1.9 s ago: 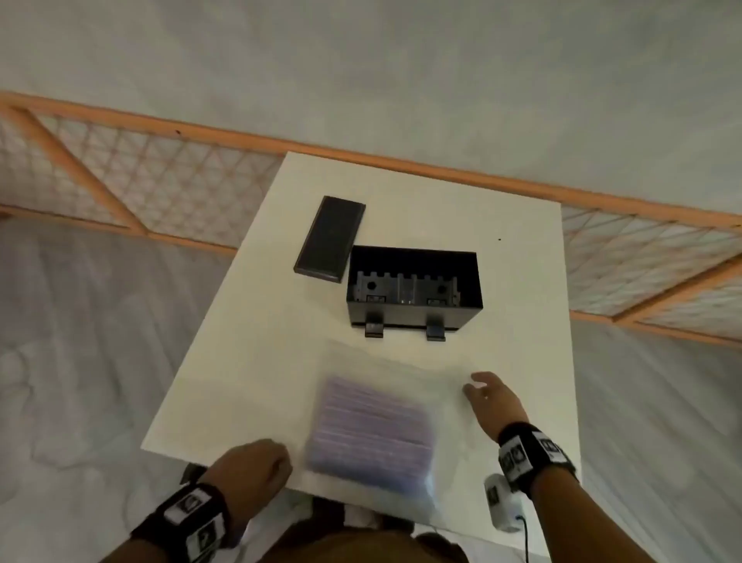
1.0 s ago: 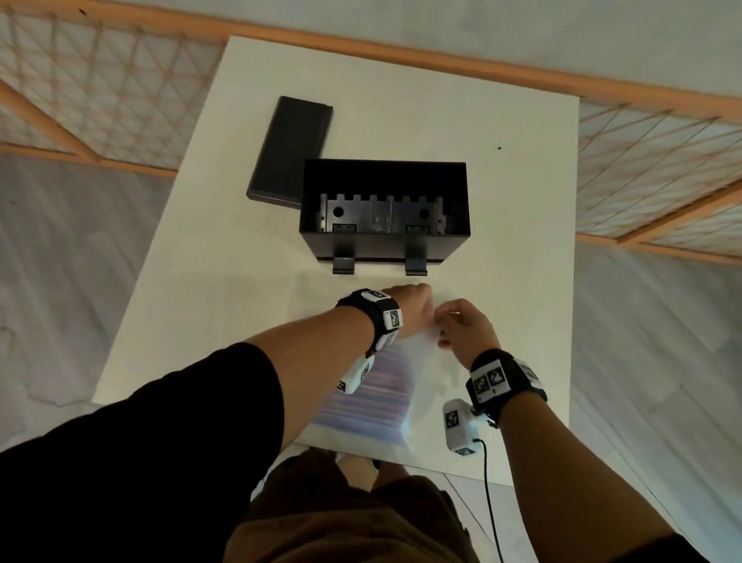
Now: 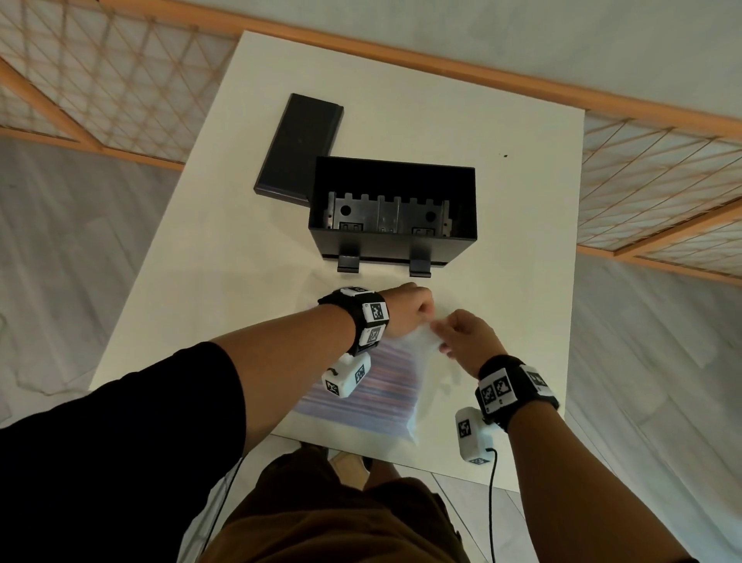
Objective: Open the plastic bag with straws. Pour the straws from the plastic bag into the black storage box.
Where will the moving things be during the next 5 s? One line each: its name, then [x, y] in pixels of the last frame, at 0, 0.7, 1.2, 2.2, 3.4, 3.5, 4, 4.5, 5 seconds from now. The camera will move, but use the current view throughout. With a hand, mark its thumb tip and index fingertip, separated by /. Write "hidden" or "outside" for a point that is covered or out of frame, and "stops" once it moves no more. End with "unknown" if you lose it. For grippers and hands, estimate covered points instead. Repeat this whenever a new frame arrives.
clear plastic bag: [380, 369] [386, 370] [371, 361] [348, 315] [349, 325] [350, 315] [353, 329] [359, 340] [359, 351]
bunch of pink and blue striped straws: [373, 387] [376, 383] [353, 375] [310, 338] [295, 365] [309, 371] [334, 344] [339, 350] [340, 337]
left hand: [427, 312]/[428, 314] [408, 329]/[411, 315] [348, 290]/[337, 287] [271, 286]/[274, 271] [310, 290]/[306, 275] [347, 318]/[354, 316] [353, 363]/[361, 307] [326, 347]/[342, 318] [346, 341]/[335, 320]
right hand: [434, 322]/[445, 333] [456, 318]/[462, 333] [468, 335]/[469, 347] [425, 331]/[416, 316] [416, 313]/[396, 324] [412, 304]/[393, 323] [397, 316]/[391, 338] [424, 329]/[425, 349] [407, 335]/[397, 344]

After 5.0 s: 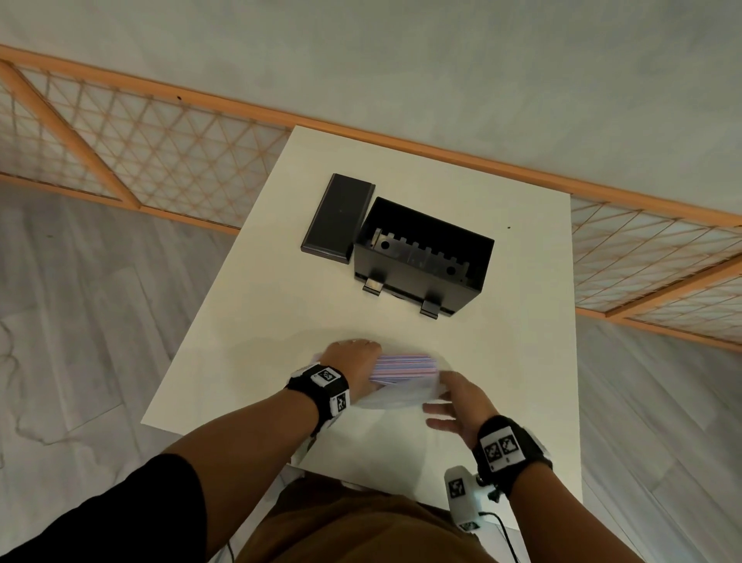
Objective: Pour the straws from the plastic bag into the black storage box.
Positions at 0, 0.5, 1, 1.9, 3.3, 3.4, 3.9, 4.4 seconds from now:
clear plastic bag: [397, 389] [396, 395] [391, 410] [413, 295] [419, 211] [414, 208] [404, 214] [407, 218]
bunch of pink and blue striped straws: [397, 369] [395, 375] [394, 391] [408, 287] [420, 202] [414, 199] [404, 207] [406, 224]
left hand: [384, 380]/[374, 361] [377, 388]/[377, 356] [370, 411]/[364, 378] [392, 280]/[395, 275] [408, 178]/[389, 184] [412, 190]/[390, 189] [388, 204]/[358, 188] [370, 186]/[373, 187]
right hand: [438, 376]/[428, 385] [444, 390]/[438, 396] [436, 399]/[429, 404] [490, 243]/[486, 217] [446, 240]/[464, 226] [439, 239]/[455, 223] [447, 219]/[449, 212] [442, 226]/[446, 230]

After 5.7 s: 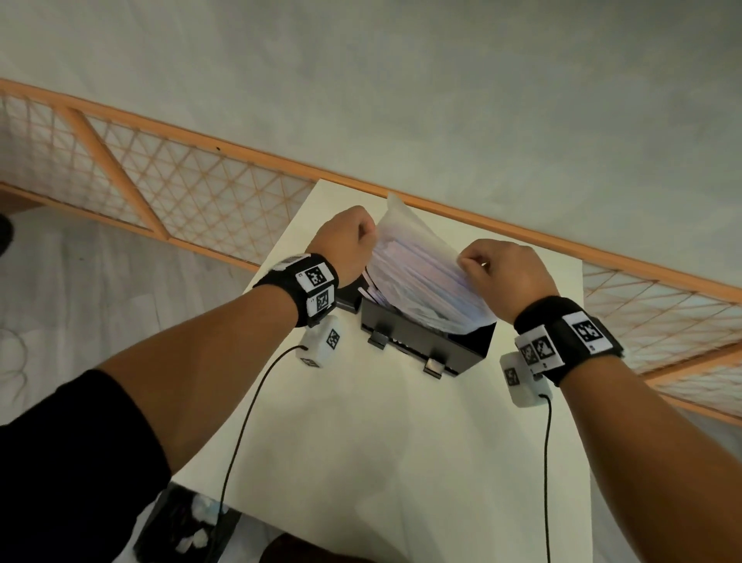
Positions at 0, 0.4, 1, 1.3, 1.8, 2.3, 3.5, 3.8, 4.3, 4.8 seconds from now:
clear plastic bag: [424, 272] [420, 281] [420, 268] [417, 264] [425, 263] [427, 267] [430, 259] [433, 252] [426, 261] [415, 263]
bunch of pink and blue striped straws: [424, 282] [420, 290] [421, 272] [419, 263] [426, 263] [429, 272] [427, 273] [427, 277] [419, 289] [413, 292]
left hand: [369, 233]/[369, 236] [402, 256]/[399, 243] [399, 280]/[386, 228] [386, 261]/[383, 243] [382, 258]/[379, 244] [381, 258]/[381, 248] [417, 203]/[416, 205] [414, 187]/[399, 207] [407, 205]/[397, 219] [418, 222]/[392, 204]
right hand: [465, 261]/[461, 270] [448, 274]/[448, 262] [454, 300]/[461, 298] [449, 302]/[467, 290] [483, 297]/[465, 299] [477, 318]/[478, 309] [491, 300]/[493, 310] [503, 301]/[500, 310] [479, 278]/[493, 269] [464, 280]/[466, 288]

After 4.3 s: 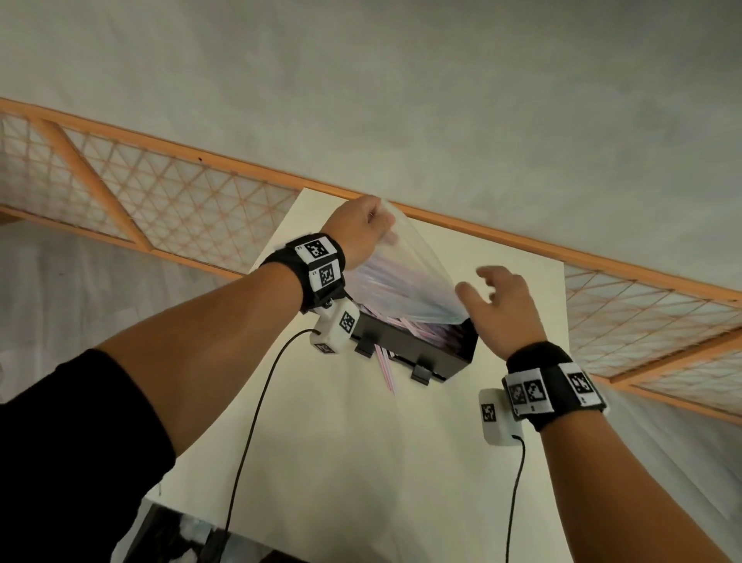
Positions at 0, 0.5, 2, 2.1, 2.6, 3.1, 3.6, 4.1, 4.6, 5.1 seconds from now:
clear plastic bag: [408, 269] [398, 271] [406, 271] [410, 267] [413, 257] [433, 255] [425, 265] [424, 261] [418, 264] [436, 248]
left hand: [388, 214]/[379, 229] [399, 231]/[374, 213] [395, 251]/[381, 229] [394, 257]/[371, 223] [384, 212]/[382, 218] [415, 224]/[393, 207] [393, 243]/[378, 242] [382, 244]/[389, 239] [384, 233]/[380, 246] [407, 213]/[391, 220]
right hand: [461, 285]/[475, 276] [447, 287]/[449, 295] [438, 279]/[432, 285] [447, 272]/[441, 280] [458, 273]/[460, 279] [486, 285]/[483, 283] [476, 286]/[479, 288] [466, 287]/[471, 288] [466, 294]/[473, 297] [480, 282]/[493, 283]

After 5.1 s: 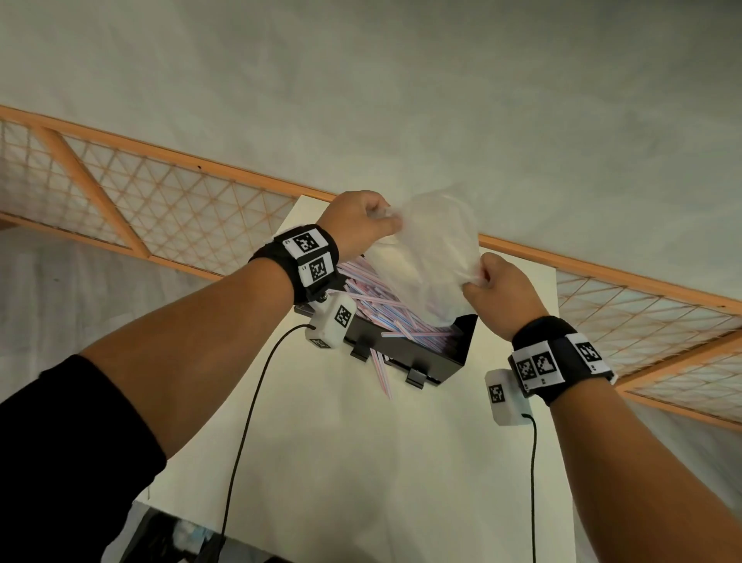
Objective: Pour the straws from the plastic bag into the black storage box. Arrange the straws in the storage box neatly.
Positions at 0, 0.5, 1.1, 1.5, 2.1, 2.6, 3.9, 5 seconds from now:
clear plastic bag: [429, 253] [447, 267] [473, 263] [478, 275] [548, 272] [548, 298] [470, 402] [470, 402]
bunch of pink and blue striped straws: [394, 306] [394, 306] [394, 306] [394, 306] [394, 306] [407, 310] [396, 303] [383, 318]
black storage box: [409, 337] [409, 337] [409, 337] [409, 337] [409, 337] [409, 337] [409, 337] [409, 354]
single pink striped straw: hidden hidden hidden [423, 264] [389, 246] hidden hidden hidden
single pink striped straw: hidden hidden hidden hidden [262, 358] [262, 358] [271, 381] hidden
left hand: [401, 219]/[386, 226] [430, 220]/[421, 226] [447, 288]/[447, 280] [430, 285]/[429, 289] [401, 261]/[407, 262] [415, 288]/[409, 307] [277, 394]/[290, 388] [400, 342]/[410, 344]
right hand: [471, 286]/[485, 287] [446, 273]/[454, 272] [462, 278]/[455, 275] [491, 278]/[488, 281] [557, 275]/[554, 269] [561, 311]/[561, 301] [508, 387]/[519, 383] [430, 380]/[421, 384]

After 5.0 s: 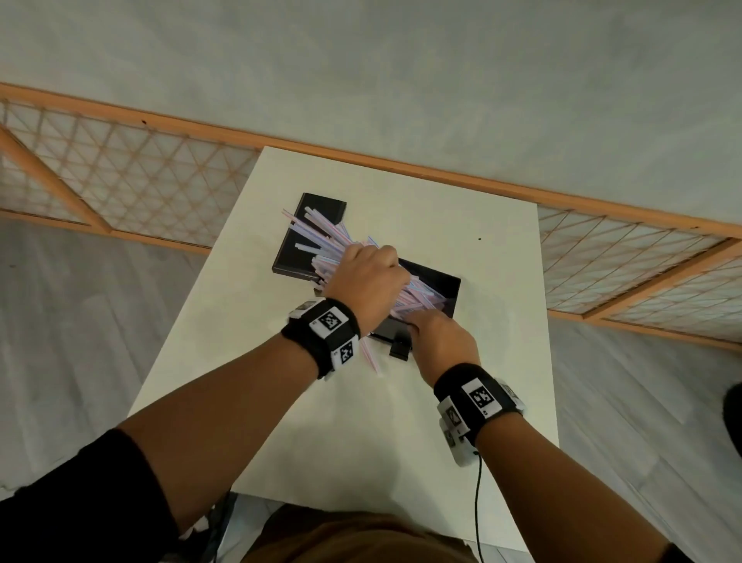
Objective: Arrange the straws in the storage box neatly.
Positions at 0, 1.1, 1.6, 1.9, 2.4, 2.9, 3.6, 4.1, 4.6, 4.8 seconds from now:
bunch of pink and blue striped straws: [365, 269] [368, 307] [374, 309] [368, 306] [369, 302] [368, 301] [377, 302] [381, 300] stops
black storage box: [394, 302] [389, 332] [391, 331] [391, 329] [383, 335] [397, 333] stops
left hand: [384, 291]/[394, 291] [306, 255]/[314, 251] [340, 272]/[346, 259] [339, 272]/[338, 266] [390, 364]/[394, 352] [356, 329]/[351, 325] [352, 328]/[360, 319] [363, 333]/[360, 320] [358, 337]/[359, 324] [356, 336]/[360, 322]
right hand: [417, 325]/[409, 330] [394, 347]/[410, 347] [396, 335]/[403, 342] [379, 324]/[373, 311] [424, 316]/[426, 309] [385, 327]/[382, 318] [390, 348]/[387, 354] [376, 353]/[385, 344] stops

